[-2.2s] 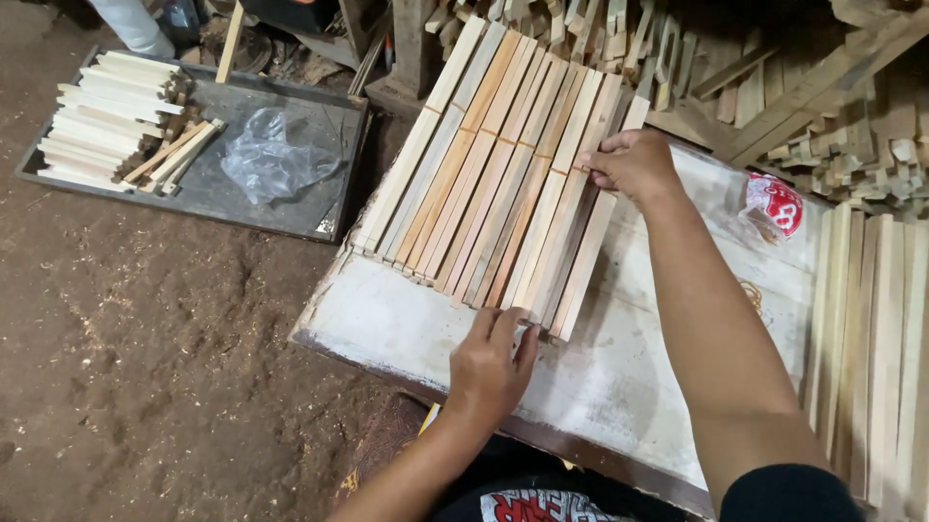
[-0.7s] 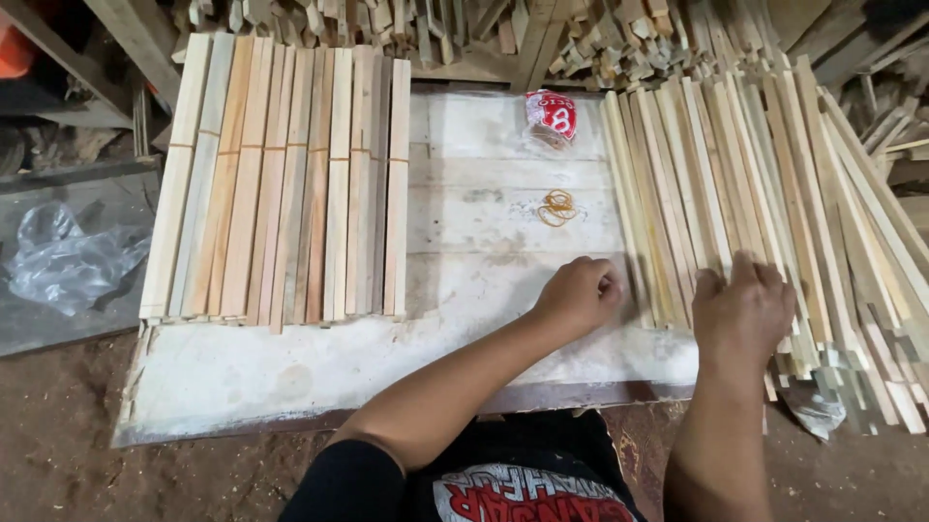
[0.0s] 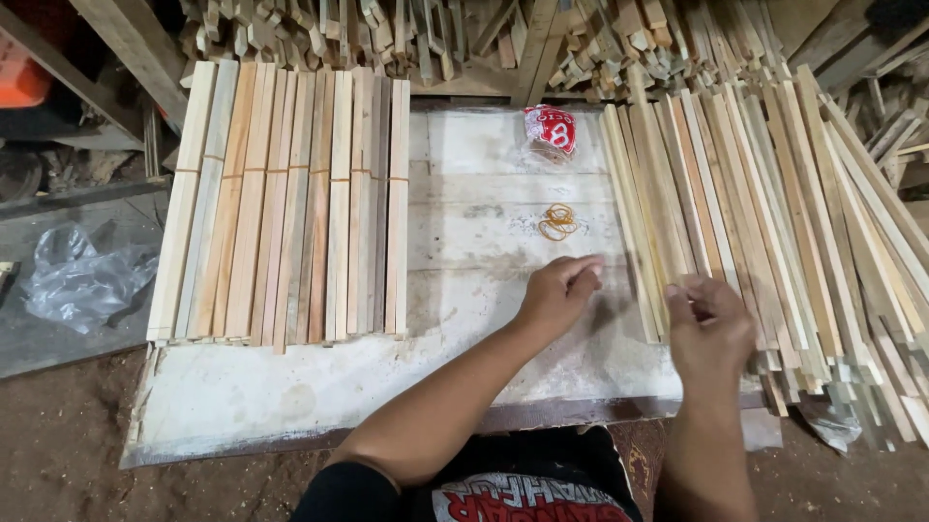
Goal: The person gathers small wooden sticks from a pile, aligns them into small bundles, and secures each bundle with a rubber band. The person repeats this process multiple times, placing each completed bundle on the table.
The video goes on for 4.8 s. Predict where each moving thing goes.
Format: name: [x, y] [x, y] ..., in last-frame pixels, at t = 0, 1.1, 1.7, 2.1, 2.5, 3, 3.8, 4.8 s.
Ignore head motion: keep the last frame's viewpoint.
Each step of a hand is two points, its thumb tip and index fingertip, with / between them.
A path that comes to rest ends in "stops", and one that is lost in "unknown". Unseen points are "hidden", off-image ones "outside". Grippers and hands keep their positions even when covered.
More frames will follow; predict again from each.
tan and cream wooden stick bundle: [662, 188] [505, 209] [517, 216] [522, 213] [519, 210] [498, 216] [567, 224] [566, 239]
left hand: [593, 272]/[602, 258] [514, 217]/[518, 226] [523, 218]/[529, 219] [526, 217]/[531, 213] [523, 216]/[527, 209] [504, 207]/[514, 204] [570, 236]/[578, 250] [567, 238]/[578, 268]
right hand: [668, 296]/[683, 281] [691, 293]/[718, 284] [665, 277]/[676, 270] [537, 286]/[537, 288] [521, 301]/[518, 298] [524, 382]/[548, 290] [616, 102]/[603, 118] [634, 77]/[597, 100]

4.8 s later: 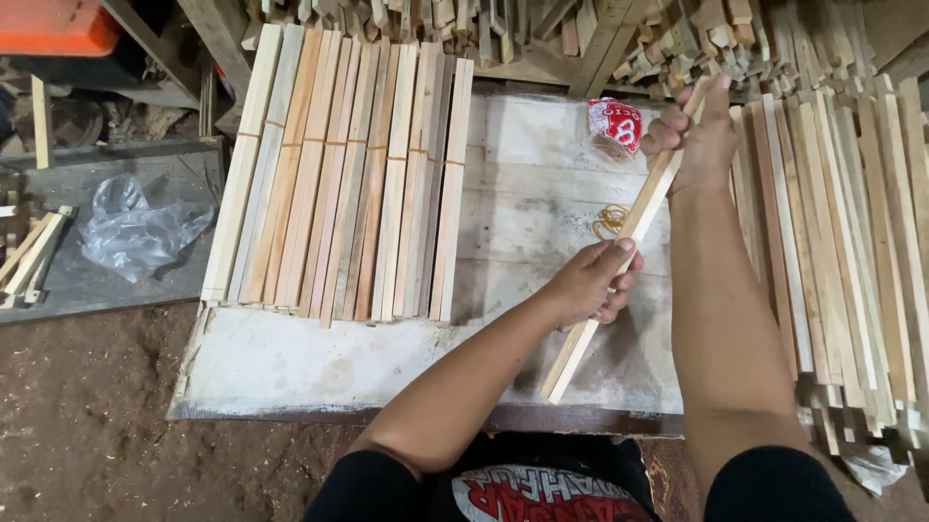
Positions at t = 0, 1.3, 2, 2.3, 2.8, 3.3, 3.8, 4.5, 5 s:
tan and cream wooden stick bundle: [629, 239] [585, 211] [592, 211] [600, 217] [641, 226] [612, 220] [579, 192] [618, 203] [620, 207]
yellow rubber band: hidden [617, 226] [612, 229] [622, 238] [742, 104] [646, 144] [589, 169] [652, 108] [642, 148]
left hand: [631, 239]/[636, 271] [606, 228]/[601, 238] [610, 231]/[607, 238] [618, 243]/[611, 247] [638, 242]/[626, 276] [613, 219]/[612, 254] [579, 194]/[599, 226] [618, 220]/[619, 255] [617, 222]/[630, 253]
right hand: [730, 73]/[684, 95] [630, 231]/[627, 231] [618, 236]/[621, 236] [672, 227]/[657, 228] [747, 84]/[772, 48] [663, 167]/[722, 82] [678, 155]/[671, 129] [648, 17]/[669, 12] [642, 127]/[620, 135]

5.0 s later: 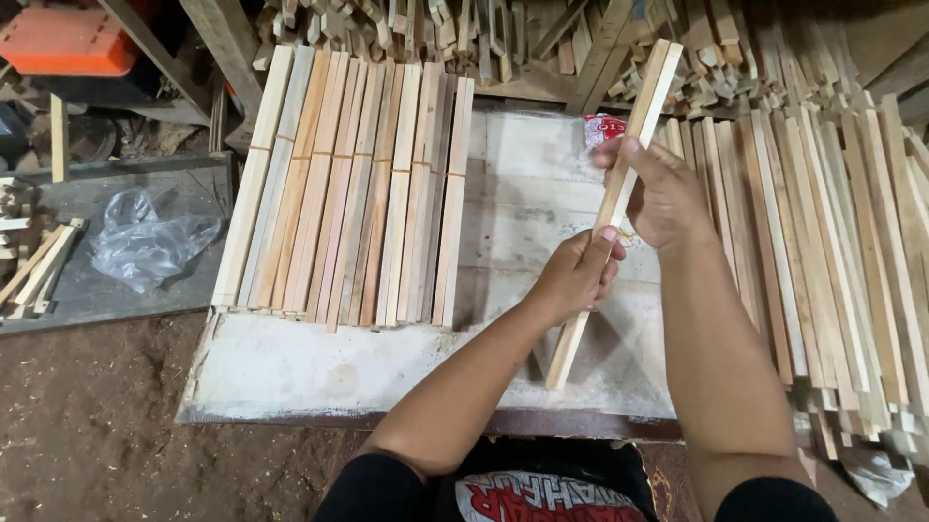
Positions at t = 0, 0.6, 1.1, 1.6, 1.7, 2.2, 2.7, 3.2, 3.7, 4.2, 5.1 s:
tan and cream wooden stick bundle: [613, 213] [604, 215] [601, 216] [622, 196] [614, 193] [641, 184] [657, 188] [688, 193] [685, 196] [680, 200] [450, 196]
yellow rubber band: [631, 157] [614, 179] [612, 187] [611, 195] [611, 196] [637, 188] [652, 186] [676, 203] [675, 209] [671, 212] [448, 187]
left hand: [611, 227]/[623, 257] [606, 225]/[613, 258] [607, 218]/[613, 262] [613, 234]/[622, 262] [607, 233]/[614, 257] [610, 245]/[615, 237] [628, 251]/[620, 281] [647, 268]/[634, 297] [641, 270]/[637, 296] [637, 279]/[634, 293] [429, 343]/[407, 317]
right hand: [631, 137]/[610, 145] [600, 184]/[579, 198] [607, 194]/[585, 202] [634, 175]/[612, 179] [612, 198]/[594, 202] [627, 192]/[629, 191] [664, 184]/[639, 182] [688, 188]/[668, 188] [687, 188]/[668, 187] [717, 143]/[700, 152] [443, 137]/[463, 130]

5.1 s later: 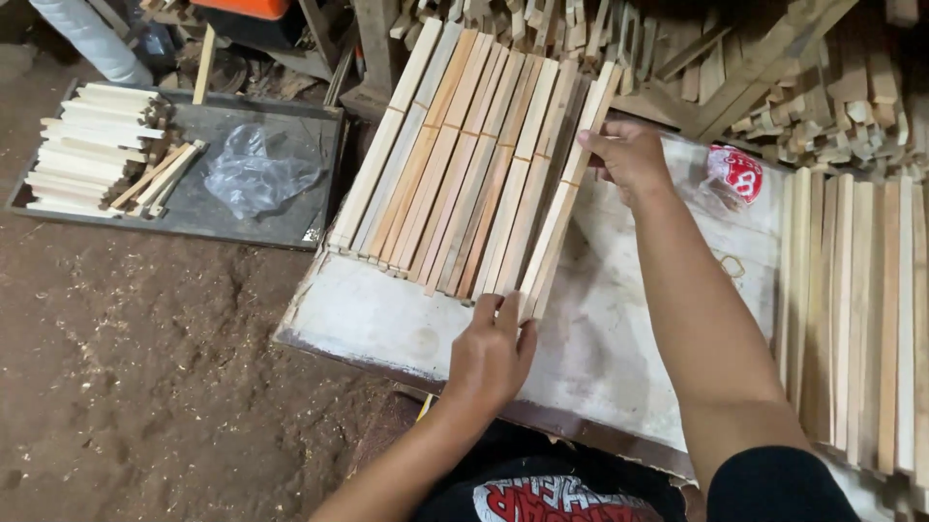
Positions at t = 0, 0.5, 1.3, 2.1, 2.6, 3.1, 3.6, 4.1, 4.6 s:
peach wooden stick bundle: hidden hidden hidden [852, 295] [850, 296] [699, 240] [686, 233] [694, 233] [697, 235]
left hand: [529, 326]/[514, 295] [529, 305]/[517, 288] [640, 354]/[633, 342] [737, 329]/[741, 333] [745, 326]/[750, 324] [697, 258]/[703, 253] [690, 247]/[698, 240] [693, 248]/[702, 244] [700, 252]/[707, 250]
right hand: [581, 133]/[598, 132] [571, 132]/[582, 122] [735, 278]/[751, 275] [804, 379]/[856, 384] [858, 391]/[865, 395] [759, 360]/[759, 358] [831, 389]/[836, 379] [846, 387]/[883, 379] [871, 385]/[875, 385]

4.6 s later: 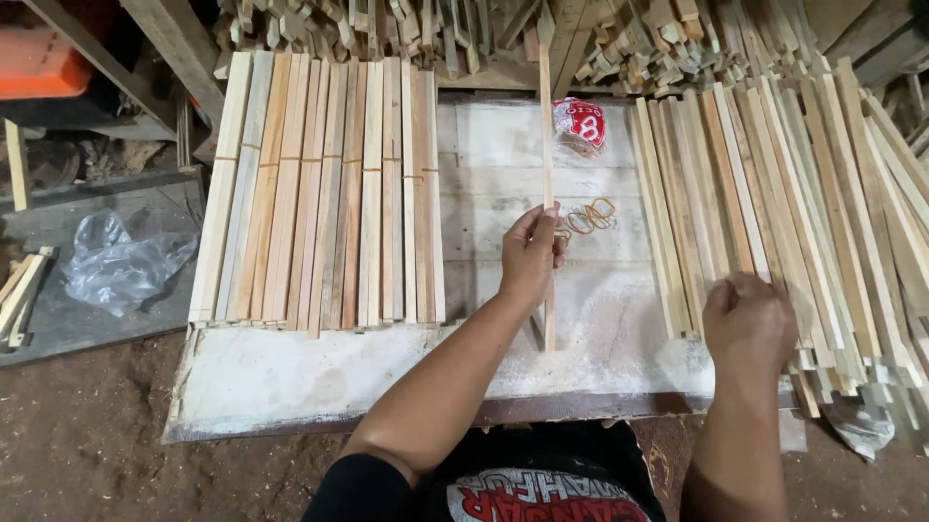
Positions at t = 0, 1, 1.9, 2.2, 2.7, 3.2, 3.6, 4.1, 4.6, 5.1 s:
peach wooden stick bundle: [547, 196] [555, 203] [539, 211] [538, 213] [532, 217] [528, 216] [508, 215] [520, 216] [530, 201] [567, 217]
left hand: [553, 211]/[561, 206] [558, 211]/[562, 207] [539, 199]/[541, 188] [539, 198]/[541, 187] [533, 194]/[530, 182] [532, 195]/[534, 181] [502, 190]/[509, 182] [514, 198]/[521, 187] [522, 191]/[525, 189] [549, 206]/[549, 211]
right hand: [728, 281]/[733, 279] [559, 289]/[555, 283] [541, 318]/[534, 307] [540, 318]/[532, 309] [541, 325]/[532, 317] [537, 327]/[529, 320] [560, 337]/[557, 321] [568, 331]/[556, 308] [630, 291]/[628, 277] [640, 226]/[629, 231]

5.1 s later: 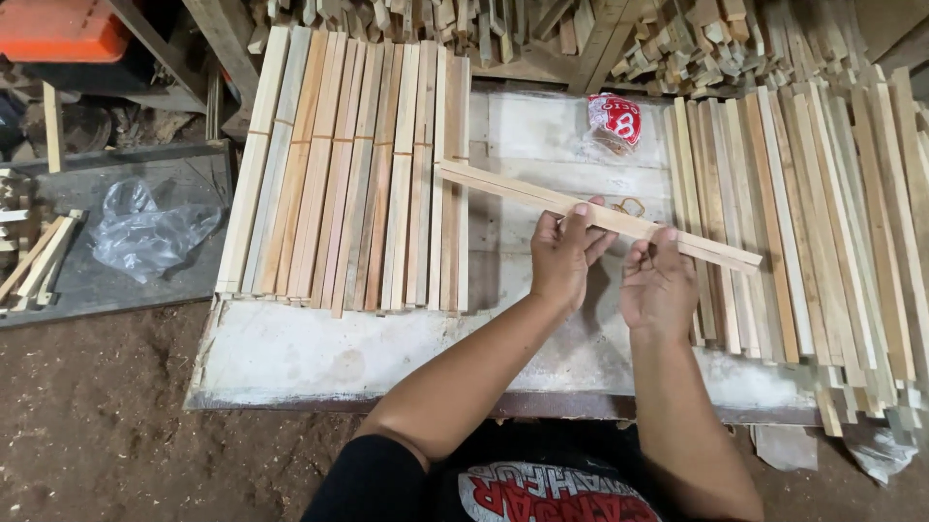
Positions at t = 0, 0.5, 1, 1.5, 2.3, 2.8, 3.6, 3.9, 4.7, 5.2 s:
peach wooden stick bundle: [598, 216] [728, 180] [641, 215] [605, 240] [569, 263] [549, 244] [552, 238] [552, 233] [557, 247] [562, 231]
yellow rubber band: hidden hidden hidden hidden hidden [630, 200] [573, 260] [588, 257] [585, 139] [572, 159]
left hand: [582, 204]/[580, 208] [580, 202]/[575, 191] [626, 261]/[637, 280] [591, 280]/[605, 300] [569, 263]/[582, 279] [558, 245]/[567, 263] [569, 260]/[565, 266] [572, 255]/[567, 265] [557, 250]/[573, 268] [564, 250]/[581, 269]
right hand: [674, 230]/[662, 234] [799, 163]/[795, 170] [667, 149]/[686, 151] [655, 107]/[649, 91] [642, 125]/[637, 131] [644, 197]/[647, 199] [597, 251]/[593, 256] [612, 252]/[591, 238] [594, 138]/[600, 123] [615, 146]/[626, 113]

